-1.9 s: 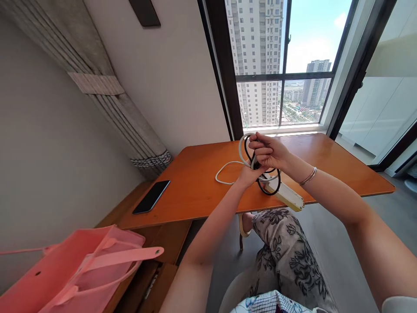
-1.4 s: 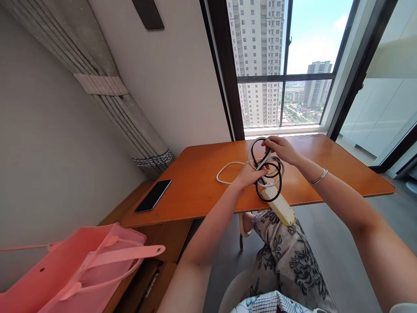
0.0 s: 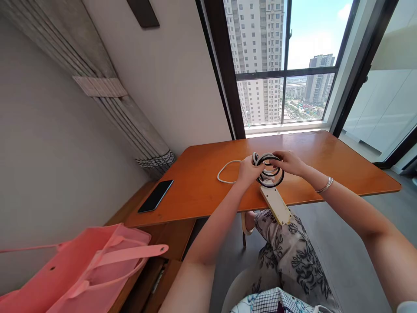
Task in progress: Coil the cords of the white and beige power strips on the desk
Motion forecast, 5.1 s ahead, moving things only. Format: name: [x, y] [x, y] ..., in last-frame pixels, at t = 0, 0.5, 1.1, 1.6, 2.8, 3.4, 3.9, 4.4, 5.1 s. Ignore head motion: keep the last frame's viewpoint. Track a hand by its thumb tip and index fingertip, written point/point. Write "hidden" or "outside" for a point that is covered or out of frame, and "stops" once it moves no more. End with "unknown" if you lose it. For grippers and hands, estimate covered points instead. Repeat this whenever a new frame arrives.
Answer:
beige power strip with black cord: [276, 204] [276, 204] [278, 204] [279, 205] [283, 205] [281, 206] [282, 203] [284, 197] [285, 197]
white power strip with white cord: [268, 180] [270, 180] [279, 182] [281, 182] [285, 182] [284, 182] [284, 180] [280, 178] [278, 177]
left hand: [262, 165]/[260, 166] [263, 162]/[257, 159] [269, 162]/[269, 153] [270, 160]/[269, 156] [268, 162]/[265, 158] [268, 163]/[264, 159] [268, 160]/[264, 157] [266, 157]/[259, 156] [278, 173]/[273, 144]
right hand: [269, 162]/[270, 163] [266, 161]/[264, 154] [269, 155]/[268, 150] [271, 153]/[275, 156] [276, 167]/[269, 155] [273, 169]/[267, 152] [272, 162]/[266, 163] [268, 153]/[270, 151] [267, 155]/[267, 157]

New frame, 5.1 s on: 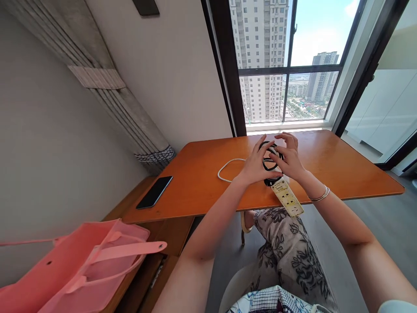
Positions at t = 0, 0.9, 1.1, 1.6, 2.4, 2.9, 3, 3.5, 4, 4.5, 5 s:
beige power strip with black cord: [287, 197] [257, 179] [252, 181] [240, 181] [197, 184] [196, 188] [191, 184] [177, 181] stops
white power strip with white cord: [280, 177] [256, 168] [248, 171] [240, 170] [208, 176] [211, 177] [206, 174] [195, 170] stops
left hand: [280, 172]/[277, 142] [251, 155]/[251, 131] [237, 161]/[228, 140] [230, 160]/[219, 153] [233, 172]/[229, 168] [225, 181]/[231, 184] [220, 180]/[225, 183] [208, 179]/[209, 179] [245, 167]/[245, 164] [245, 167]/[246, 166] [244, 169]/[246, 168]
right hand: [270, 154]/[269, 156] [250, 132]/[251, 139] [245, 156]/[247, 146] [235, 177]/[240, 167] [226, 187]/[222, 181] [253, 177]/[250, 173] [260, 176]/[258, 172] [275, 168]/[273, 167] [284, 167]/[282, 164] stops

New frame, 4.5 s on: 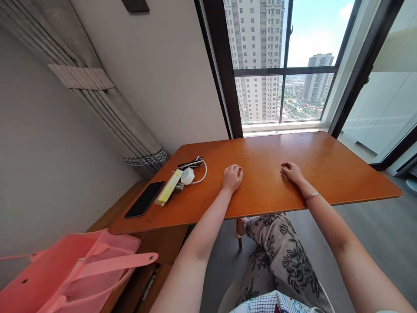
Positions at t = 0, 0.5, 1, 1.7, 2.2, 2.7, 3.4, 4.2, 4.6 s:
left hand: [241, 171]/[243, 170] [241, 173]/[242, 172] [241, 174]/[243, 173] [241, 174]/[242, 173] [240, 174]/[242, 174] [240, 174]/[242, 175] [240, 174]/[242, 174] [241, 175]/[243, 175] [220, 165]/[219, 160]

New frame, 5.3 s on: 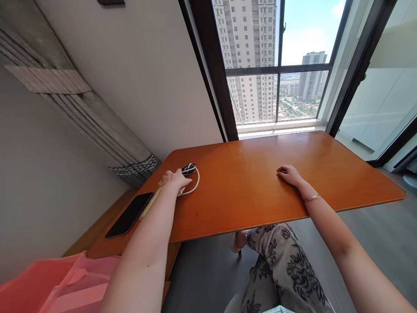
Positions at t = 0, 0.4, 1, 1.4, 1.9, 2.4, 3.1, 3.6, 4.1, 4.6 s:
beige power strip with black cord: [151, 201] [153, 202] [188, 179] [226, 172] [227, 171] [229, 170] stops
white power strip with white cord: [180, 188] [185, 189] [212, 186] [229, 184] [230, 182] [230, 182] [232, 183] stops
left hand: [191, 180]/[180, 172] [191, 180]/[187, 176] [224, 162]/[225, 162] [256, 163]/[259, 161] [257, 174]/[256, 164] [254, 181]/[260, 180] [260, 179]/[262, 175] [258, 178]/[259, 168] [261, 178]/[261, 173] [263, 182]/[259, 175]
right hand: [279, 172]/[276, 173] [278, 172]/[276, 172] [279, 172]/[276, 173] [269, 184]/[267, 177] unknown

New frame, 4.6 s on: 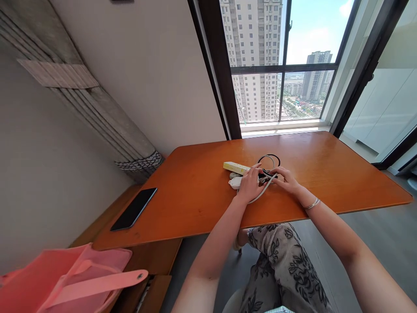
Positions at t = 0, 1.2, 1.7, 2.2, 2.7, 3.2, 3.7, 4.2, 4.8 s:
beige power strip with black cord: [237, 168] [242, 162] [245, 162] [244, 163] [244, 163] [245, 162] [237, 158] [225, 160] [215, 163]
white power strip with white cord: [236, 183] [232, 183] [235, 185] [235, 185] [235, 186] [235, 186] [237, 185] [248, 186] [259, 179]
left hand: [266, 181]/[263, 174] [252, 170]/[255, 169] [265, 183]/[266, 182] [267, 181]/[264, 172] [267, 183]/[263, 175] [267, 185]/[262, 173] [263, 175]/[247, 156] [235, 161]/[228, 155] [210, 165]/[208, 167]
right hand: [270, 178]/[268, 176] [280, 163]/[282, 158] [280, 162]/[282, 160] [283, 161]/[281, 159] [278, 163]/[280, 162] [279, 164]/[277, 163] [273, 169]/[271, 164] [277, 164]/[277, 168] [304, 154]/[300, 160]

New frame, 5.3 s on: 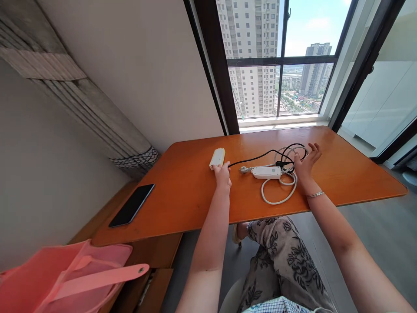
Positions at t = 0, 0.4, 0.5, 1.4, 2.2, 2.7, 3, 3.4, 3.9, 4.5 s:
white power strip with white cord: [267, 172] [267, 172] [267, 172] [262, 176] [263, 175] [255, 177] [254, 176] [251, 174] [244, 172] [244, 170]
right hand: [297, 153]/[303, 145] [284, 160]/[285, 155] [285, 159]/[286, 156] [273, 170]/[267, 157] [293, 159]/[291, 153] [275, 170]/[277, 151] [277, 163]/[280, 152] [284, 154]/[282, 162] [284, 155]/[284, 157] [277, 161]/[279, 160]

